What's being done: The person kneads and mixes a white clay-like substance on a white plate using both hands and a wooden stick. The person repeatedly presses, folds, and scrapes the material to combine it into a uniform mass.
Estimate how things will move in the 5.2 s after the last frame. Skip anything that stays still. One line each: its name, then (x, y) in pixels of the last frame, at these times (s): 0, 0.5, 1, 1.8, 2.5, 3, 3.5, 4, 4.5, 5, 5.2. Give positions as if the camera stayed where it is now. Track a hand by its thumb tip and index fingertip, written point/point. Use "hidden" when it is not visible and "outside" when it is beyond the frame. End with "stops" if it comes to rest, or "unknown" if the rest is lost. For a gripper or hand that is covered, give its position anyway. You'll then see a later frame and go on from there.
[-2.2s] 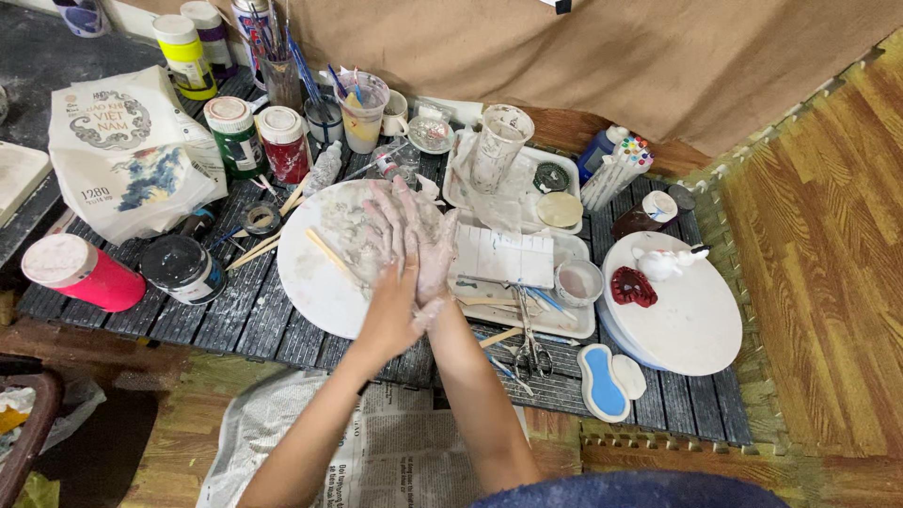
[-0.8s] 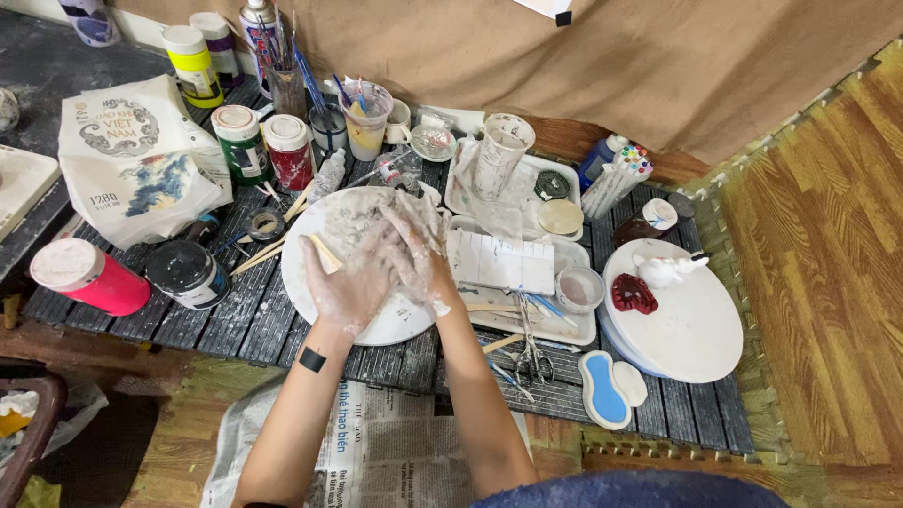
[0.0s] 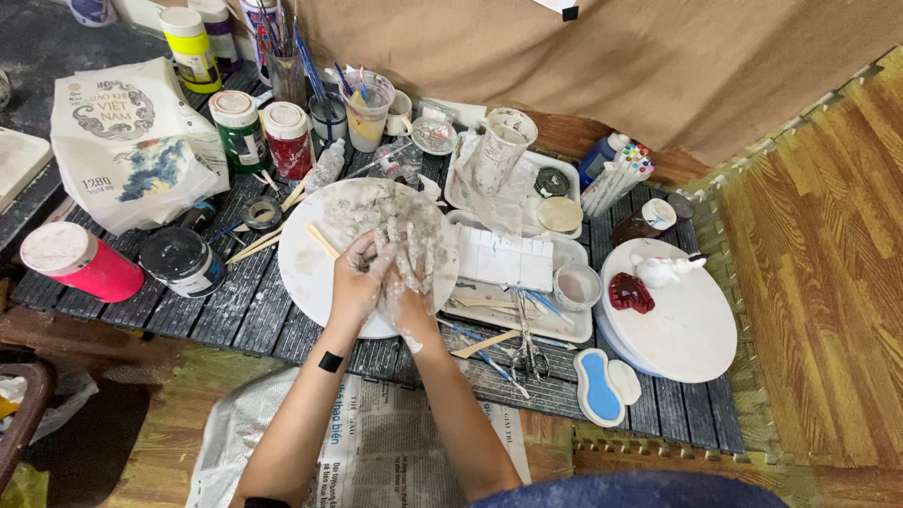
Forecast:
left hand: (392, 251)/(386, 232) (400, 253)/(392, 233) (386, 276)/(382, 251) (368, 291)/(358, 281) (363, 278)/(371, 266) (375, 298)/(362, 286) (381, 282)/(363, 278) (426, 346)/(425, 313) (410, 338)/(407, 317) (404, 326)/(394, 309) (402, 323)/(394, 306)
right hand: (372, 273)/(382, 230) (372, 294)/(389, 243) (372, 308)/(381, 275) (424, 293)/(434, 261) (423, 301)/(423, 275) (481, 290)/(449, 277) (451, 301)/(449, 273) (467, 296)/(447, 281) (470, 298)/(444, 275) (468, 301)/(440, 282) (480, 297)/(442, 279)

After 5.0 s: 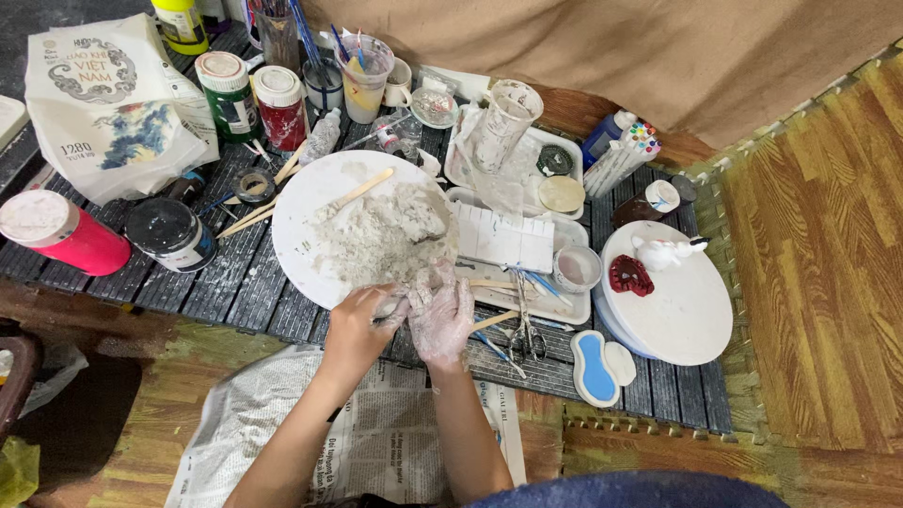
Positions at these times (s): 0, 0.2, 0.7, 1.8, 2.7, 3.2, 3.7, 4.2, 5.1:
grey-white clay lump: (401, 223) (401, 223) (401, 223) (419, 218) (403, 253) (388, 253) (381, 270) stops
left hand: (402, 307)/(392, 289) (400, 304)/(392, 287) (406, 313)/(397, 294) (436, 244)/(433, 194) (356, 255)/(341, 197) (317, 250)/(305, 228) (337, 261)/(325, 237) (421, 307)/(414, 271) (344, 273)/(335, 265)
right hand: (468, 282)/(439, 262) (481, 279)/(442, 260) (474, 285)/(456, 249) (511, 280)/(503, 266) (394, 255)/(405, 232) (380, 251)/(389, 241) (565, 261)/(518, 198) (545, 260)/(476, 198) (447, 237)/(448, 217)

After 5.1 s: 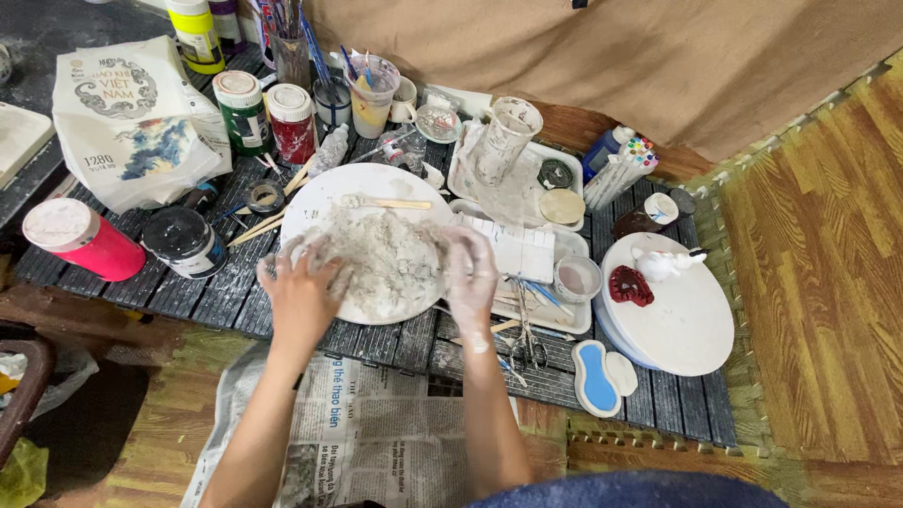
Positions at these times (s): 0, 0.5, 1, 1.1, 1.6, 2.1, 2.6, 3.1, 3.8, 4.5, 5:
grey-white clay lump: (399, 253) (395, 245) (412, 229) (410, 229) (423, 242) (473, 237) (427, 274) (412, 295) (461, 327) (381, 303) (255, 249)
clay-tipped wooden stick: (391, 203) (391, 203) (391, 203) (391, 203) (391, 203) (391, 203) (391, 203) (391, 203) (391, 203) (391, 203) (366, 196)
left hand: (353, 277)/(344, 270) (341, 263)/(328, 238) (345, 265)/(331, 238) (343, 266)/(328, 238) (335, 264)/(317, 232) (327, 260)/(311, 229) (409, 289)/(400, 255) (391, 268)/(405, 267) (447, 345)/(440, 278) (386, 296)/(370, 283) (253, 250)/(218, 213)
right hand: (451, 242)/(453, 224) (400, 256)/(418, 214) (402, 249)/(419, 207) (402, 260)/(417, 209) (413, 264)/(435, 211) (461, 245)/(473, 227) (489, 276)/(464, 249) (438, 318)/(442, 267) (450, 310)/(457, 291) (429, 317)/(420, 259) (407, 202)/(398, 185)

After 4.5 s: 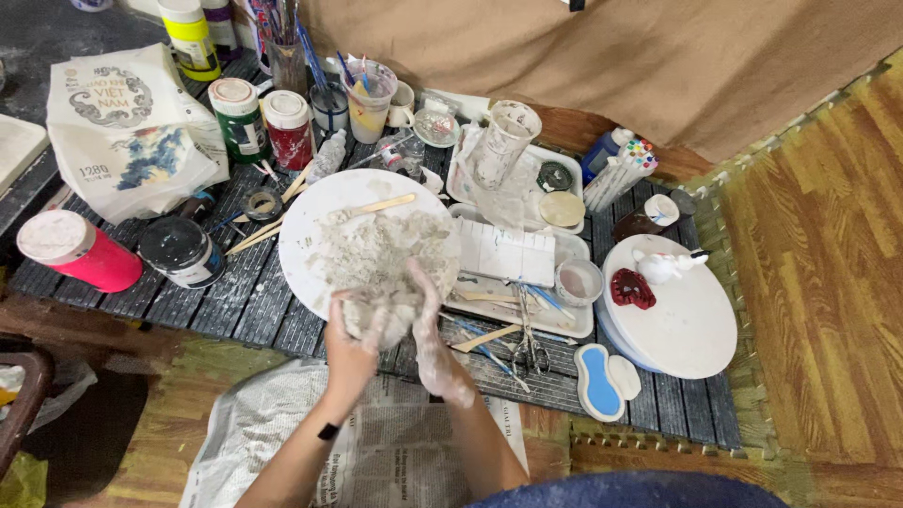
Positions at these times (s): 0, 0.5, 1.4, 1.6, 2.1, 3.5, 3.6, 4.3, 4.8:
grey-white clay lump: (378, 315) (253, 264) (378, 210) (386, 223) (382, 240) (378, 225) stops
clay-tipped wooden stick: (375, 206) (365, 208) (450, 224) (453, 230) (412, 233) (426, 253) (436, 253) stops
left hand: (383, 306)/(367, 293) (250, 261)/(214, 225) (395, 235)/(387, 189) (394, 254)/(407, 201) (415, 253)/(411, 235) (377, 239)/(369, 206) (380, 260)/(371, 199) (373, 241)/(373, 205) (372, 251)/(359, 202)
right hand: (427, 328)/(417, 269) (404, 210)/(395, 193) (470, 240)/(463, 236) (468, 246)/(462, 242) (431, 266)/(427, 256) (447, 290)/(443, 285) (452, 288)/(449, 285) (457, 290)/(453, 286) (457, 296)/(454, 289)

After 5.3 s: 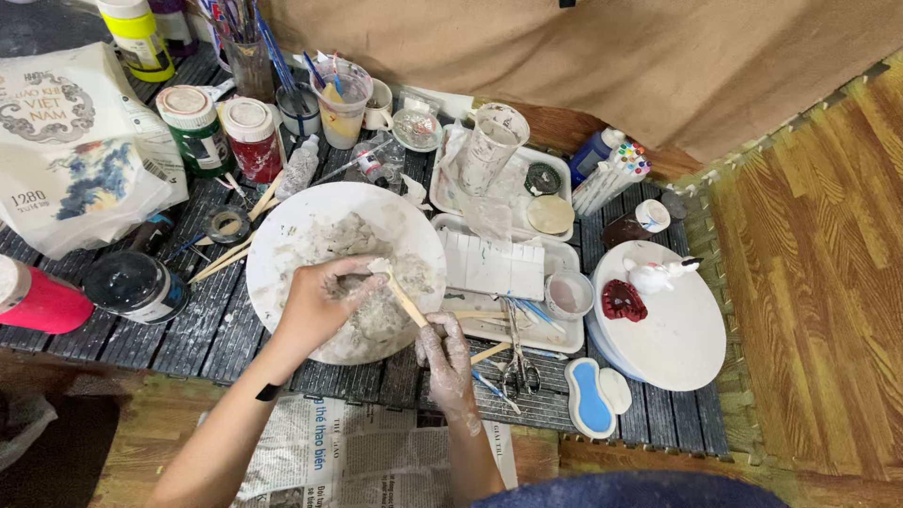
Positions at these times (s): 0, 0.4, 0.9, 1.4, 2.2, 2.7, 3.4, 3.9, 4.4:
clay-tipped wooden stick: (402, 298) (404, 302) (390, 296) (391, 295) (411, 302) (437, 287) (440, 282) (424, 286) (446, 285)
left hand: (381, 287)/(378, 260) (385, 296)/(385, 277) (362, 279)/(363, 261) (340, 264)/(339, 247) (381, 281)/(333, 242) (359, 288)/(363, 254) (352, 274)/(330, 214) (348, 272)/(336, 238) (335, 298)/(298, 215)
right hand: (426, 332)/(421, 323) (420, 332)/(418, 326) (413, 332)/(413, 325) (417, 329)/(419, 319) (432, 339)/(437, 334) (446, 327)/(434, 327) (455, 318)/(451, 318) (444, 323)/(445, 316) (464, 321)/(463, 307)

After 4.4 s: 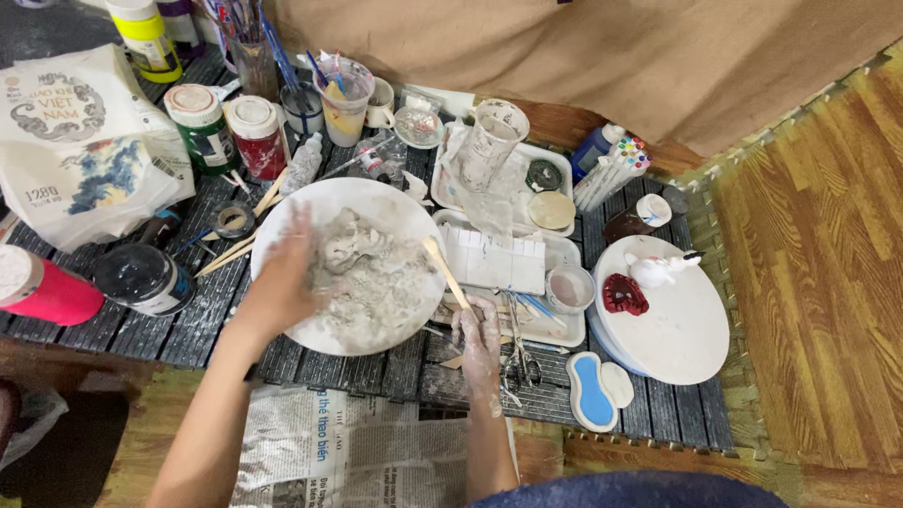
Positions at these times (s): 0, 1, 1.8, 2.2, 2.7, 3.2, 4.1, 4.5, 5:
white round turntable plate: (348, 267) (348, 267) (348, 267) (348, 267) (356, 264) (363, 262) stops
clay-tipped wooden stick: (447, 274) (389, 205) stops
flat wooden stick: (453, 363) (453, 363) (477, 348) (472, 259) (438, 252) (455, 240) (428, 207) (424, 185) (409, 175)
left hand: (339, 288)/(305, 205) (335, 311)/(299, 254) (353, 349)/(323, 307) (372, 299)/(329, 240) (363, 296)/(328, 247) (351, 287)/(312, 240) (331, 261)/(317, 231) (328, 252)/(313, 227) (329, 254)/(309, 228)
right hand: (467, 313)/(466, 299) (459, 285)/(464, 262) (479, 350)/(486, 340) (487, 280)/(481, 262) (430, 262)/(429, 249) (472, 261)/(466, 243) (428, 226)/(434, 211) (423, 197)/(424, 186) (410, 187)/(416, 176)

